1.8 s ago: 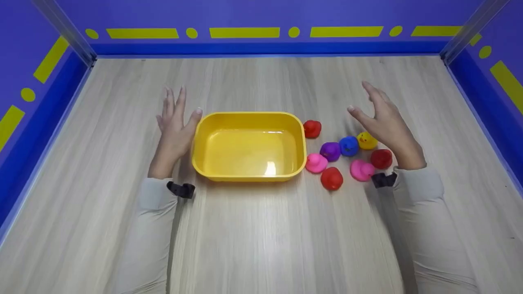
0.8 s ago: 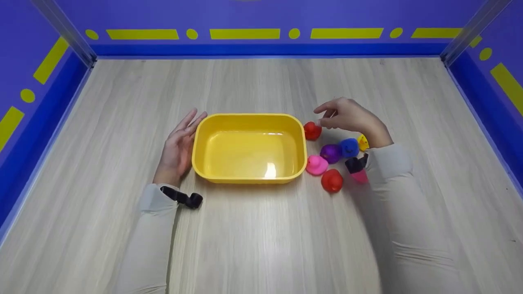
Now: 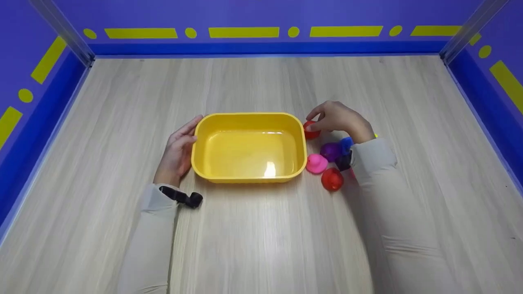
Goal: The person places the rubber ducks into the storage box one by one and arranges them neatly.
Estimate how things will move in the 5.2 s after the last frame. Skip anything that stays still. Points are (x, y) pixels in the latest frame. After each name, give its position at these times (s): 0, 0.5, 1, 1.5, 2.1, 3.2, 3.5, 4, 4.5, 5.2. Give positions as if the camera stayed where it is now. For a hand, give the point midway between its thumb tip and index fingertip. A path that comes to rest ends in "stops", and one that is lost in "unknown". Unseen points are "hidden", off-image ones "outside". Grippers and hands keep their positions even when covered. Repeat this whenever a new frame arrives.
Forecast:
red rubber duck: (311, 130) (311, 130) (312, 128) (315, 122) (307, 113) (266, 117) (257, 121) (246, 127) (234, 134) (225, 142)
right hand: (310, 129) (310, 132) (313, 130) (317, 125) (310, 118) (269, 120) (260, 124) (248, 128) (235, 136) (226, 142)

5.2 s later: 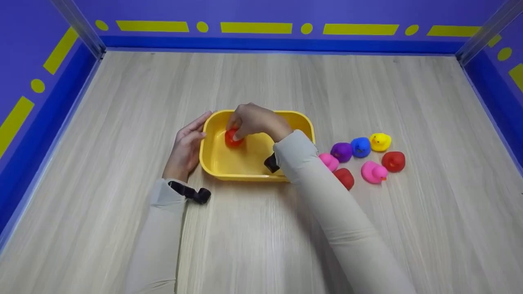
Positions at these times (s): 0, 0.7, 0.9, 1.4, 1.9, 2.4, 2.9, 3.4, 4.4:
right hand: (235, 139) (233, 141) (234, 141) (237, 135) (250, 129) (272, 126) (298, 128) (323, 135) (341, 165)

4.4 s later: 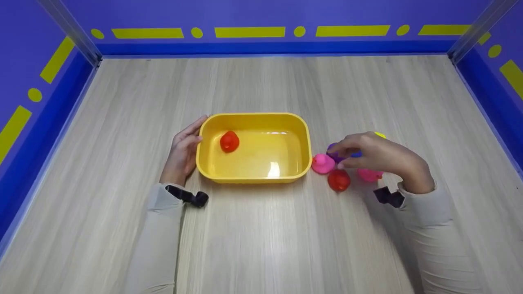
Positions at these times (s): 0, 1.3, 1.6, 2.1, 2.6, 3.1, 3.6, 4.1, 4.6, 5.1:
red rubber duck: (338, 180) (339, 180) (340, 180) (338, 180) (335, 177) (332, 172) (331, 168) (327, 163) (322, 159) (315, 156)
right hand: (337, 164) (345, 183) (344, 183) (343, 181) (341, 179) (338, 174) (336, 172) (329, 166) (324, 163) (317, 161)

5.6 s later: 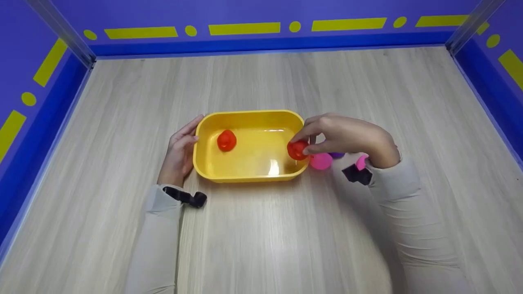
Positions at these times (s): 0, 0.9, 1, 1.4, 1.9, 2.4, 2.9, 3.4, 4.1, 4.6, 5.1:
red rubber duck: (297, 149) (272, 140) (269, 138) (259, 135) (250, 138) stops
right hand: (302, 153) (275, 145) (272, 144) (262, 139) (252, 141) (251, 142) (250, 142) (251, 142) (258, 133) (272, 134) (289, 136)

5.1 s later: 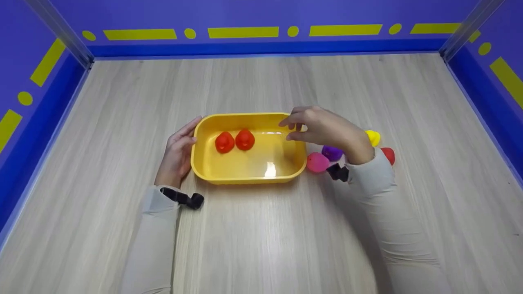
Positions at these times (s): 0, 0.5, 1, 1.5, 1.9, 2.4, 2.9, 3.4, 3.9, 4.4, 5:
pink rubber duck: (318, 163) (318, 163) (318, 163) (318, 163) (315, 163) (316, 164) (316, 164) (316, 163) (316, 159) (316, 156) (317, 149)
right hand: (287, 139) (306, 143) (315, 153) (315, 161) (315, 165) (316, 166) (317, 168) (317, 168) (317, 164) (317, 161) (319, 155)

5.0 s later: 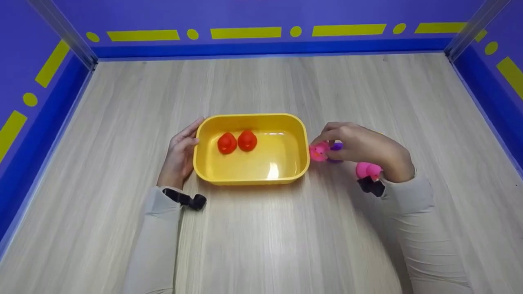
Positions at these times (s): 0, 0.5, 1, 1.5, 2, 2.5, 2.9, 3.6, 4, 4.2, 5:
pink rubber duck: (320, 151) (318, 145) (310, 140) (297, 136) (288, 132) (278, 131) (272, 134) (267, 140) (267, 140) (266, 141) (263, 141)
right hand: (322, 157) (322, 150) (314, 146) (301, 142) (291, 138) (281, 139) (274, 141) (270, 144) stops

